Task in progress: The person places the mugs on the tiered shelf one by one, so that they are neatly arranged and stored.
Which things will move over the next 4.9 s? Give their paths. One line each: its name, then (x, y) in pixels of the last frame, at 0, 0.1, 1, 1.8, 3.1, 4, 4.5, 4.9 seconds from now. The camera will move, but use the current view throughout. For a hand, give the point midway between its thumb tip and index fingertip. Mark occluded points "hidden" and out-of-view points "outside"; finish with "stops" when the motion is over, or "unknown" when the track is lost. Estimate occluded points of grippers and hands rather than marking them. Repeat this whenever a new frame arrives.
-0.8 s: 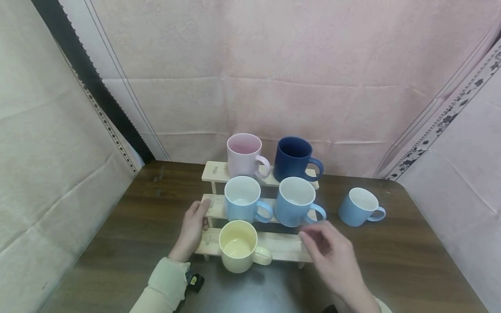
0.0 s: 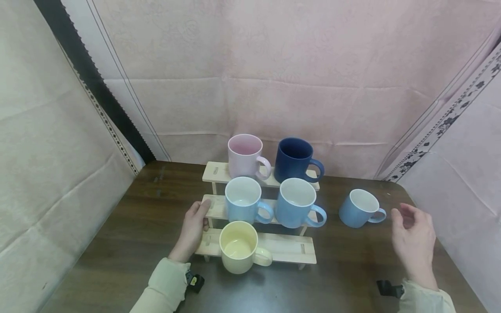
light blue mug with white interior: (359, 209) (359, 209) (359, 209) (359, 210) (364, 219) (369, 228) (353, 237) (325, 248)
right hand: (397, 209) (398, 210) (383, 215) (381, 219) (381, 235) (391, 249) (380, 259) (353, 267)

